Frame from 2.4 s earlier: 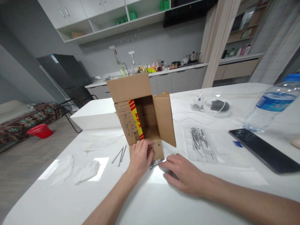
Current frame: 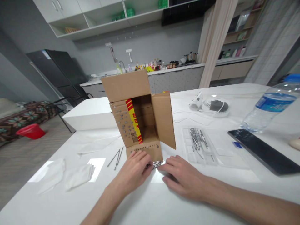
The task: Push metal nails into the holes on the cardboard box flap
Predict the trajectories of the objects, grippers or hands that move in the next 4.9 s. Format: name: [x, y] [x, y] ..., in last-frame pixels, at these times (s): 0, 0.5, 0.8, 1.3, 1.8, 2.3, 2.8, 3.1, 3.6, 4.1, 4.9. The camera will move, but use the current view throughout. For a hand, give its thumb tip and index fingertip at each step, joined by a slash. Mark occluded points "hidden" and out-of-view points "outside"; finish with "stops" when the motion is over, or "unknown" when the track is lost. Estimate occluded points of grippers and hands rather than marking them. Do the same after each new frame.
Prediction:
metal nail: hidden hidden hidden [149, 148] [154, 150] [142, 148] [130, 149] [129, 150] [129, 150] [136, 151] hidden
left hand: [149, 163]/[149, 167] [146, 151]/[149, 151] [145, 147]/[148, 149] [144, 153]/[147, 154] [148, 159]/[153, 161] [134, 152]/[138, 152] [127, 149]/[128, 149] [125, 150]/[126, 149] [124, 150]/[125, 149] [134, 153]/[136, 153] [137, 151]/[136, 154]

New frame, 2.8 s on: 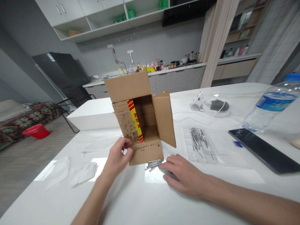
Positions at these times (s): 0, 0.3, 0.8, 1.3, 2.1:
metal nail: [132, 148] [131, 148] [131, 148] [138, 149] hidden
left hand: [128, 148]/[130, 147] [127, 148]/[128, 147] [126, 148]/[127, 148] [135, 152]/[138, 152] [138, 149]/[138, 152]

